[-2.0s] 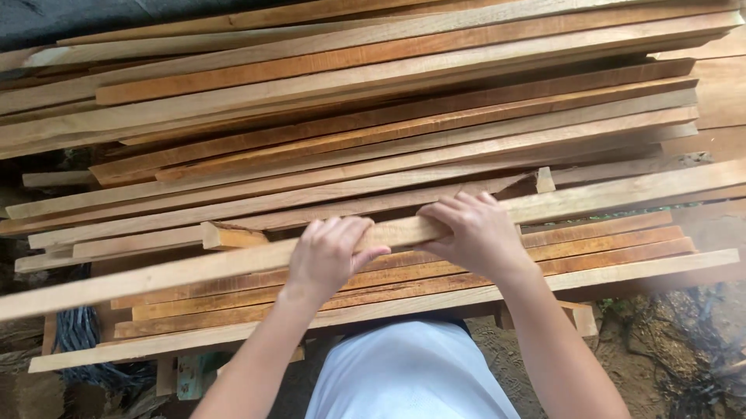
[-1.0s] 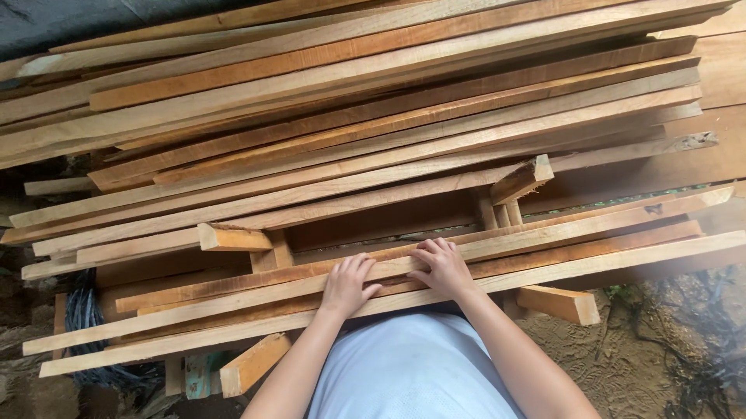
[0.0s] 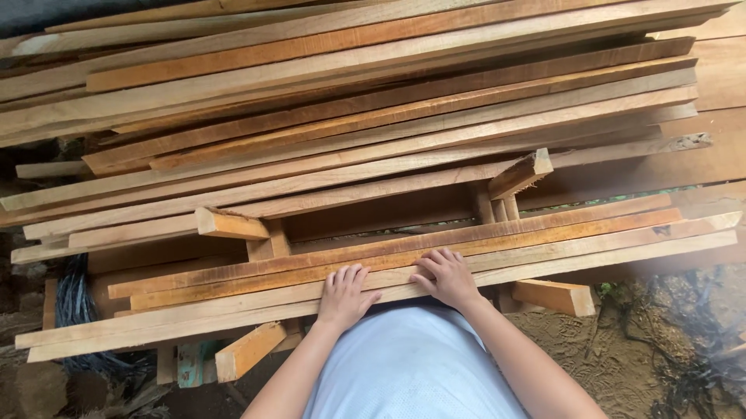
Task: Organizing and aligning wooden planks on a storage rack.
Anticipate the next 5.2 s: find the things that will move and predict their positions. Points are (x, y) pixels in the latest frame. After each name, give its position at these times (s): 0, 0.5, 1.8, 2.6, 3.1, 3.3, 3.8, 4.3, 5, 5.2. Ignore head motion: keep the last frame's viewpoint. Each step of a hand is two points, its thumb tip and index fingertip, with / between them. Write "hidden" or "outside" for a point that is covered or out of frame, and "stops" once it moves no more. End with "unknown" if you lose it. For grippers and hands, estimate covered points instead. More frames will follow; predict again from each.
pale plank with dark knot and tapered tip: (390, 277) (389, 277) (388, 277) (388, 278) (384, 280) (382, 280) (386, 277) (382, 279) (384, 295) (386, 288)
left hand: (379, 295)/(367, 270) (382, 297)/(367, 271) (381, 307)/(367, 268) (375, 307)/(366, 271) (375, 309)/(365, 274) (373, 309)/(363, 273) (373, 306)/(362, 270) (375, 308)/(364, 271) (364, 298)/(365, 291) (363, 311)/(362, 285)
right hand: (414, 278)/(418, 266) (411, 281)/(418, 267) (399, 303)/(404, 266) (401, 302)/(404, 266) (403, 303)/(401, 268) (401, 303)/(403, 268) (404, 302)/(404, 266) (389, 287)/(399, 267) (400, 307)/(409, 281) (410, 300)/(413, 277)

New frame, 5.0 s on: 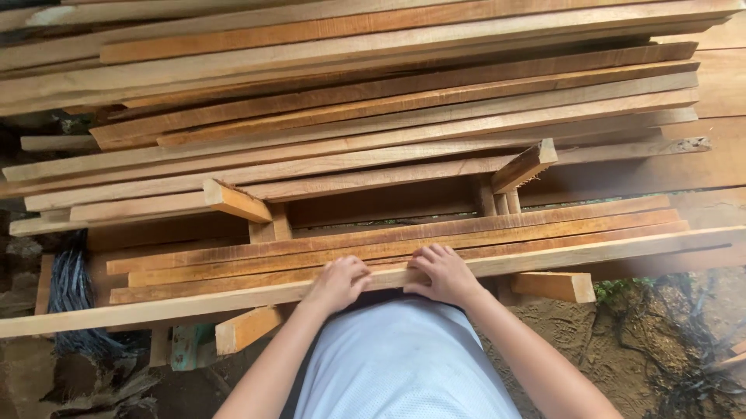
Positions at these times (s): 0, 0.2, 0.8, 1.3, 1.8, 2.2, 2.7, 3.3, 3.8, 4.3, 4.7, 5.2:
long pale wooden plank: (375, 154) (375, 154) (375, 154) (375, 154) (375, 154) (379, 162) (380, 129) (388, 218) (395, 243) (397, 264) (396, 263) (393, 259)
left hand: (366, 281)/(367, 275) (364, 295)/(364, 269) (366, 291)/(364, 272) (374, 290)/(364, 276) (350, 188)/(337, 167) (337, 184)/(328, 167) (333, 154)/(320, 136) (346, 240)/(337, 223) (355, 261)/(348, 246) (354, 275)/(351, 264) (359, 274)/(355, 263) (362, 273)/(356, 259)
right hand: (402, 291)/(412, 266) (412, 285)/(415, 262) (414, 287)/(417, 263) (409, 287)/(414, 266) (408, 187)/(414, 166) (418, 177)/(420, 149) (434, 143)/(433, 118) (446, 222)/(447, 201) (438, 248)/(438, 229) (438, 262)/(439, 253) (432, 263)/(439, 254) (425, 263)/(431, 251)

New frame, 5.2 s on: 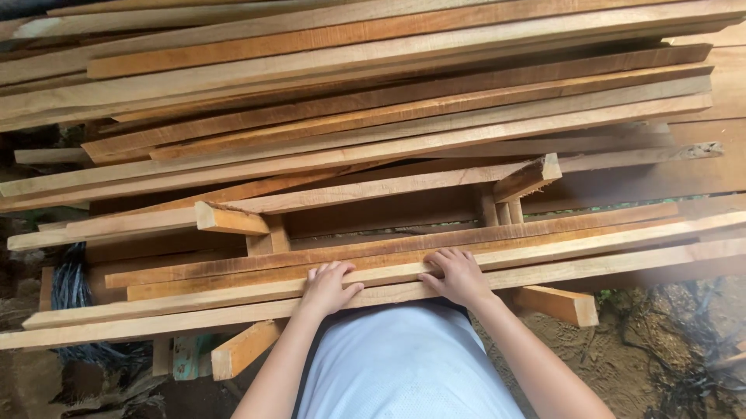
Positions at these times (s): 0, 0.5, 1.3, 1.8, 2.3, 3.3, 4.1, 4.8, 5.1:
pale plank with dark knot and tapered tip: (390, 293) (390, 293) (390, 293) (390, 293) (394, 282) (380, 222) stops
long pale wooden plank: (390, 274) (392, 275) (391, 276) (390, 273) (394, 275) (391, 277) (390, 274) (390, 290) (389, 287)
left hand: (359, 286)/(354, 270) (374, 298)/(359, 271) (377, 303)/(358, 272) (375, 308)/(370, 287) (375, 301)/(372, 279) (368, 291)/(363, 272) (376, 296)/(365, 270) (370, 308)/(369, 286) (364, 303)/(363, 284)
right hand: (423, 277)/(429, 264) (421, 276)/(427, 263) (409, 279)/(417, 266) (407, 274)/(416, 264) (416, 295)/(425, 274) (408, 280)/(413, 261) (404, 283)/(412, 260) (412, 302)/(414, 280) (409, 297)/(415, 279)

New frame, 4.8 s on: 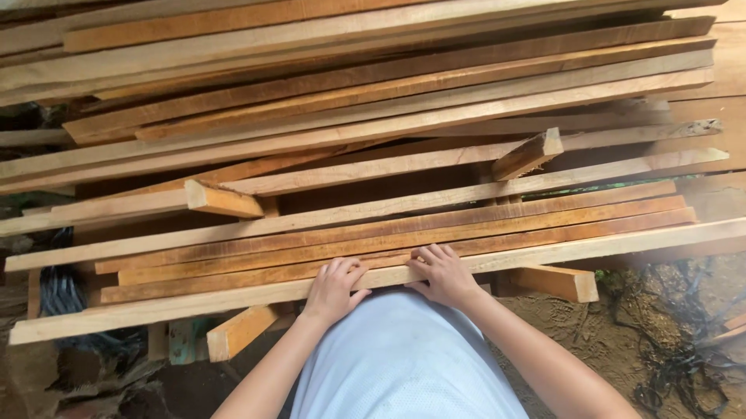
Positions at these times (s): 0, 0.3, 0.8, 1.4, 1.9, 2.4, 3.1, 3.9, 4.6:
pale plank with dark knot and tapered tip: (373, 209) (373, 209) (373, 209) (373, 209) (373, 209) (378, 200) (386, 259) (384, 261) (385, 255)
left hand: (367, 294)/(365, 272) (361, 289)/(359, 270) (359, 289)/(357, 270) (362, 293)/(358, 275) (363, 229)/(357, 222) (346, 226)/(341, 211) (351, 266)/(347, 260) (354, 263)/(350, 258) (358, 267)/(352, 252)
right hand: (409, 287)/(411, 265) (407, 282)/(412, 263) (409, 280)/(408, 260) (407, 283)/(410, 264) (408, 221)/(419, 218) (408, 215)/(412, 196) (416, 256)/(423, 251) (405, 259)/(420, 247) (402, 263)/(414, 244)

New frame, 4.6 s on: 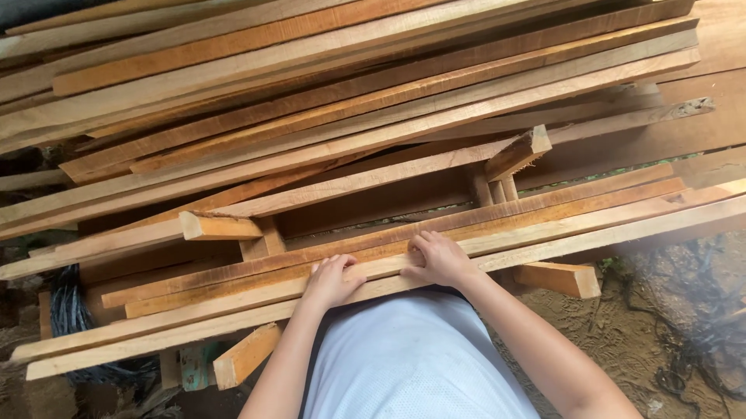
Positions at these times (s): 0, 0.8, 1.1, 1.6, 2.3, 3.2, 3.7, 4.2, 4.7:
pinkish-brown plank with rotten end: (375, 176) (375, 176) (375, 176) (375, 176) (375, 176) (375, 176) (375, 176) (363, 164) (364, 182)
left hand: (361, 279)/(354, 265) (370, 286)/(357, 266) (372, 288)/(356, 268) (372, 288)/(356, 271) (373, 287)/(356, 267) (386, 294)/(376, 278) (359, 224)/(352, 205) (310, 193)/(304, 176) (307, 217)/(291, 192)
right hand: (404, 272)/(415, 252) (403, 263)/(406, 256) (404, 270)/(409, 259) (402, 269)/(404, 257) (401, 266)/(402, 257) (373, 242)/(387, 228) (391, 204)/(391, 184) (413, 166)/(405, 147) (435, 187)/(426, 155)

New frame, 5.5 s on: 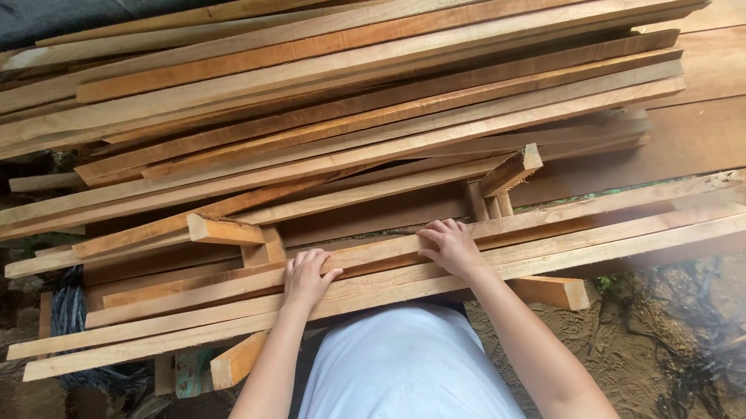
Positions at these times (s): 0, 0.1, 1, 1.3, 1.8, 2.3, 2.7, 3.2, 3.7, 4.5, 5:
pinkish-brown plank with rotten end: (385, 249) (383, 257) (385, 262) (383, 260) (386, 260) (385, 230) stops
long cream wooden plank: (367, 70) (367, 70) (367, 70) (367, 70) (367, 70) (367, 70) (367, 70) (367, 70) (361, 71) (374, 160) (384, 245)
long whitish wooden plank: hidden hidden hidden hidden hidden hidden hidden hidden (360, 79) (370, 109) (370, 109)
left hand: (339, 271)/(331, 255) (340, 276)/(333, 262) (345, 284)/(338, 268) (350, 280)/(341, 261) (351, 280)/(342, 264) (350, 250)/(339, 231) (333, 200)/(328, 189) (311, 161)/(305, 137) (301, 116)/(290, 77) (304, 187)/(294, 163) (345, 264)/(335, 246)
right hand: (423, 256)/(420, 235) (425, 261)/(422, 242) (417, 270)/(423, 250) (410, 267)/(416, 247) (411, 265)/(417, 246) (406, 235)/(408, 216) (405, 176)/(408, 157) (416, 125)/(429, 108) (393, 94)/(422, 46) (462, 163)/(459, 133) (433, 247)/(441, 225)

